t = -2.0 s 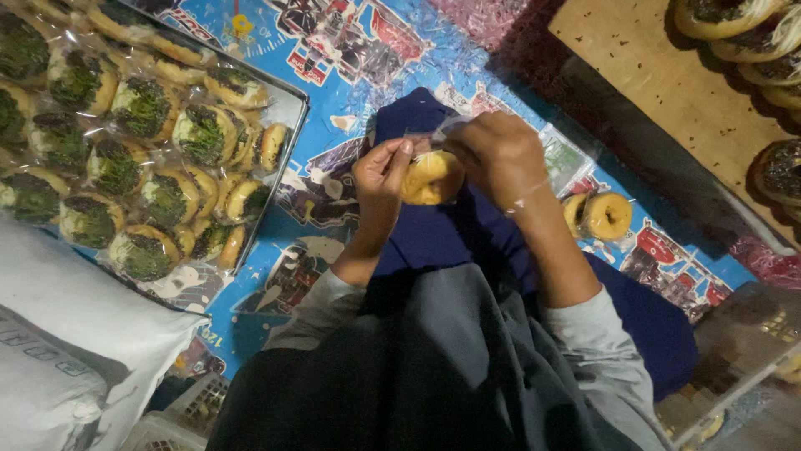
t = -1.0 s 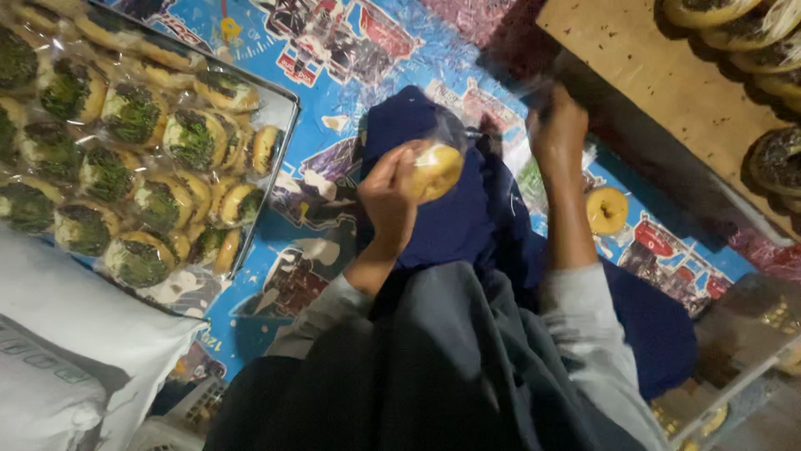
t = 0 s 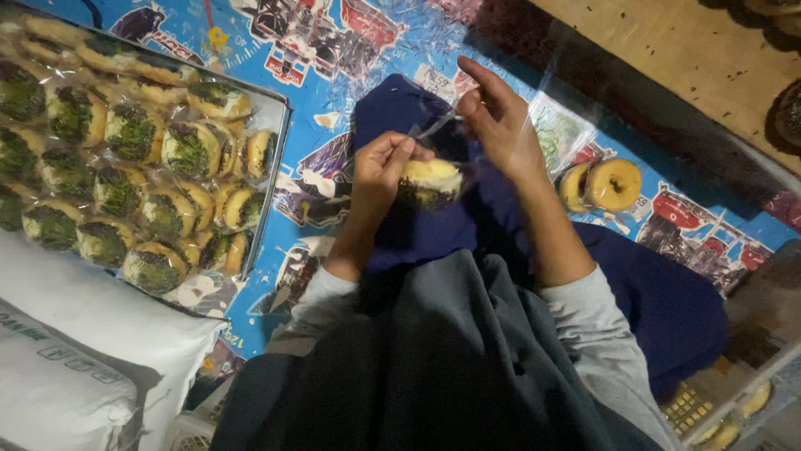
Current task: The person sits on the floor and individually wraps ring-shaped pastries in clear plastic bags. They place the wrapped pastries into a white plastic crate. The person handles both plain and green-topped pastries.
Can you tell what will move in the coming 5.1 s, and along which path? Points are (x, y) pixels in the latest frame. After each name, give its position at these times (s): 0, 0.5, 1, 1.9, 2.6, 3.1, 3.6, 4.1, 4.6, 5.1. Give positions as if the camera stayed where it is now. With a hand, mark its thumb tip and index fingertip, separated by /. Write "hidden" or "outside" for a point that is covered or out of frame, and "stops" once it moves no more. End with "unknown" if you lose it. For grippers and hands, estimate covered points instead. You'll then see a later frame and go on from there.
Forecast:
wrapped ring pastry: (431, 182) (422, 181) (425, 118) (594, 189) (586, 192) (584, 183) (616, 187) (606, 202) (786, 323) outside
wrapped ring pastry: (613, 184) (613, 184) (613, 184) (613, 184) (614, 181) (615, 178) (650, 187) (639, 207) (743, 304) outside
wrapped ring pastry: (577, 187) (577, 187) (577, 187) hidden hidden (656, 185) (698, 198) (682, 223) (786, 322) outside
left hand: (409, 143)/(419, 152) (391, 131)/(404, 147) (373, 140)/(373, 153) (558, 184)/(552, 187) (572, 187)/(561, 193) (578, 170)/(592, 169) (616, 172)/(631, 169) (618, 181)/(627, 182) (773, 275)/(754, 279) (780, 311)/(749, 299)
right hand: (467, 103)/(464, 69) (501, 100)/(503, 93) (469, 127)/(474, 146) (631, 172)/(606, 176) (625, 161)/(620, 173) (676, 180)/(647, 195) (707, 245)/(727, 232) (735, 233)/(777, 239) outside (799, 369)/outside

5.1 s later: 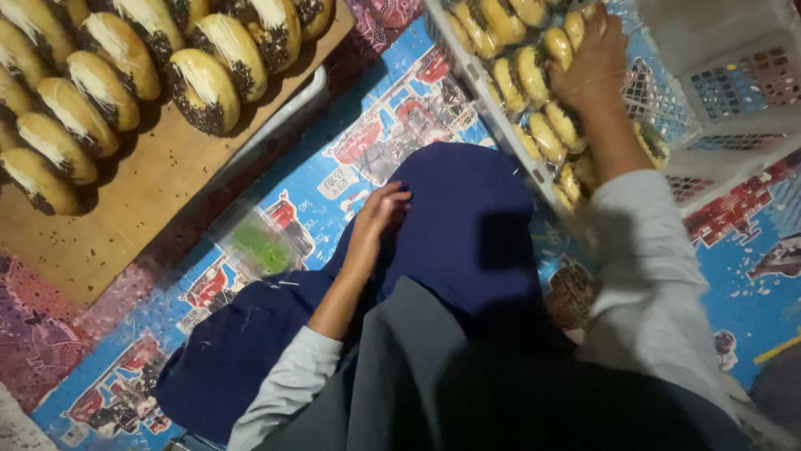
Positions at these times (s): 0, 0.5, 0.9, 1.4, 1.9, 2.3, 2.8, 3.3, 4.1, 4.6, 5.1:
wrapped ring pastry: (559, 50) (547, 46) (559, 43) (543, 56) (535, 60) (535, 65) (521, 72) hidden hidden hidden hidden
wrapped ring pastry: (577, 30) (568, 28) (583, 25) (566, 38) (556, 40) (558, 40) (539, 44) hidden hidden hidden hidden
wrapped ring pastry: (591, 15) (580, 16) (594, 15) (577, 27) (566, 23) (572, 29) (554, 30) hidden hidden hidden hidden
clear plastic bag with green print: hidden hidden hidden hidden hidden hidden hidden hidden hidden (224, 241) (157, 203)
left hand: (387, 194)/(402, 182) (498, 59)/(486, 62) (477, 67)/(474, 68) (483, 91)/(474, 80) (503, 68)/(491, 53) (492, 48)/(487, 45) (496, 67)/(500, 49) (255, 229)/(241, 222) (253, 242)/(232, 232) (222, 240)/(220, 238) (186, 270)/(178, 211)
right hand: (555, 58)/outside (536, 72)/outside (547, 69)/outside (530, 77)/(587, 8) (523, 78)/outside (541, 63)/(584, 11) (532, 58)/(574, 7) (533, 32)/(554, 4) (257, 232)/(259, 225) (226, 245)/(207, 233) (215, 234)/(176, 210)

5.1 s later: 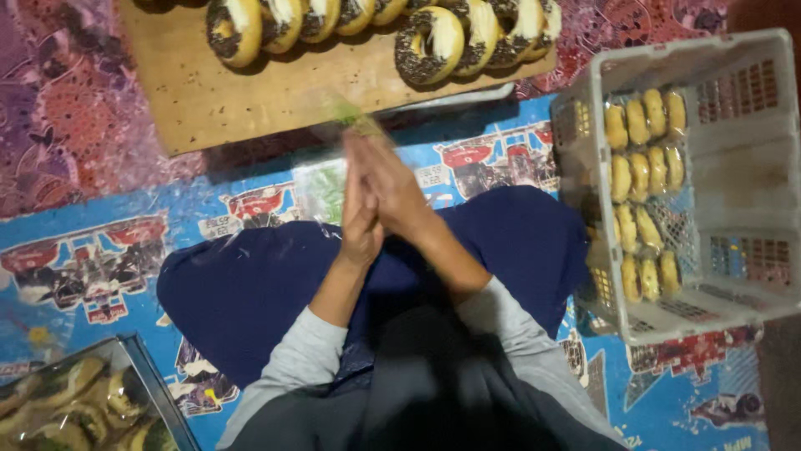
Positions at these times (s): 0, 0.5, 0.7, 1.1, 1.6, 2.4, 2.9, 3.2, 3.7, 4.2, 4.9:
ring pastry with sprinkles and cream: (429, 46) (429, 46) (429, 46) (411, 139) (339, 144) (272, 181) (203, 366) (186, 386) (187, 352) (195, 343) (368, 204)
clear plastic bag with green print: (347, 121) (353, 98) (322, 100) (297, 114) (312, 124) (270, 177) (209, 355) (194, 374) (194, 340) (201, 336) (368, 205)
left hand: (353, 197)/(346, 137) (339, 88)/(332, 74) (293, 87)/(311, 75) (263, 107)/(276, 84) (262, 134)/(290, 82) (328, 246)/(289, 210) (191, 343)/(203, 333) (183, 352)/(187, 337) (167, 370)/(160, 359) (177, 346)/(188, 343) (321, 214)/(307, 205)
right hand: (360, 176)/(354, 137) (410, 122)/(404, 105) (455, 90)/(464, 3) (437, 169)/(443, 114) (347, 175)/(371, 123) (305, 197)/(313, 153) (215, 345)/(217, 340) (179, 365)/(147, 368) (243, 347)/(227, 310) (196, 301)/(214, 306) (377, 187)/(378, 185)

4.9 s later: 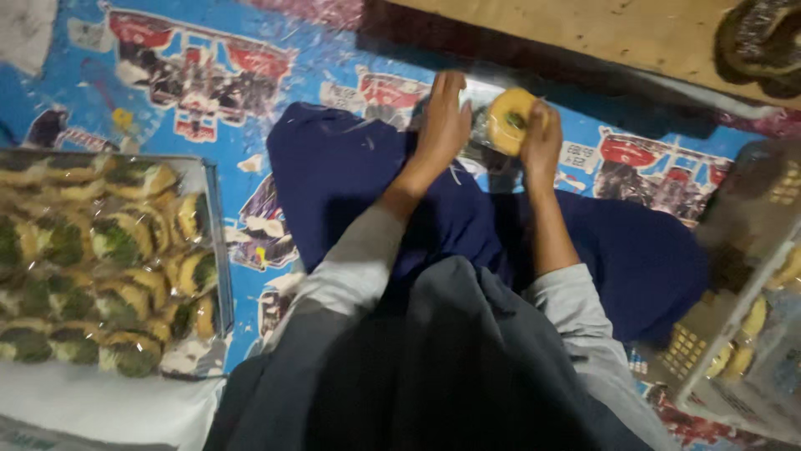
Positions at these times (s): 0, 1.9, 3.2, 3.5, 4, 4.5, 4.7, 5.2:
ring pastry with sprinkles and cream: (513, 121) (509, 167) stops
ring pastry with sprinkles and cream: hidden hidden (515, 11) (445, 52) (500, 65) (490, 55) (464, 21) (470, 7)
clear plastic bag with green print: (509, 121) (518, 161) stops
clear plastic bag with green print: hidden outside (366, 10) (389, 5) (432, 24) (433, 18) (446, 11) (456, 4)
left hand: (466, 106)/(462, 86) outside outside outside outside (341, 4)/outside (449, 55)/(449, 13) (472, 102)/(452, 67)

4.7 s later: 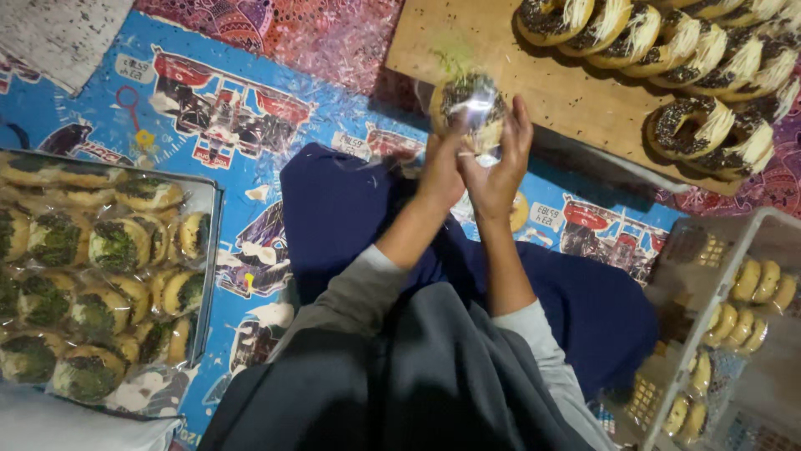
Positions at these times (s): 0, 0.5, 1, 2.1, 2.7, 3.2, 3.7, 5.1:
ring pastry with sprinkles and cream: (468, 110) (476, 101) (468, 132) (415, 162) (343, 220) (336, 230) (330, 237) (342, 206)
clear plastic bag with green print: (463, 90) (472, 85) (449, 120) (410, 162) (340, 210) (332, 220) (327, 228) (342, 206)
left hand: (462, 120)/(462, 96) (478, 152)/(464, 128) (396, 110)/(403, 95) (408, 185)/(410, 176) (315, 210)/(317, 204) (294, 207)/(297, 204) (303, 204)/(308, 198) (307, 222)/(310, 231)
right hand: (463, 145)/(498, 109) (470, 125)/(506, 90) (464, 158)/(491, 117) (429, 178)/(433, 160) (351, 202)/(346, 198) (342, 225)/(346, 192) (323, 209)/(318, 202) (374, 197)/(383, 206)

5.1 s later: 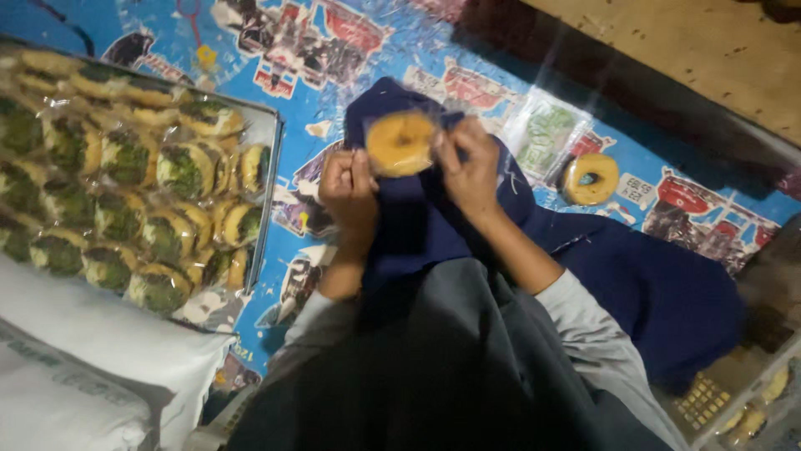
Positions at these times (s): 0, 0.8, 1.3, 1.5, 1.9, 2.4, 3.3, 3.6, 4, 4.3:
ring pastry with sprinkles and cream: (402, 143) (593, 168) (609, 177) stops
ring pastry with sprinkles and cream: hidden hidden hidden hidden hidden outside (613, 32) (620, 29) (553, 70) (427, 177)
clear plastic bag with green print: (402, 143) (591, 169) (607, 178) stops
clear plastic bag with green print: hidden hidden (570, 112) (594, 119) (612, 72) outside (605, 15) (616, 28) (552, 74) (427, 169)
left hand: (359, 156)/(361, 167) (538, 113)/(552, 101) (564, 99)/(561, 56) (563, 82)/(567, 60) (593, 90)/(587, 34) outside (545, 13)/outside (609, 122)/(571, 69) (550, 173)/(560, 129) (407, 145)/(414, 137)
right hand: (442, 136)/(449, 148) (621, 148)/(649, 140) (588, 118)/(591, 107) (619, 126)/(637, 110) (586, 114)/(628, 63) outside (589, 89)/(689, 30) (602, 74)/(674, 27) (558, 122)/(599, 49) (453, 156)/(460, 141)

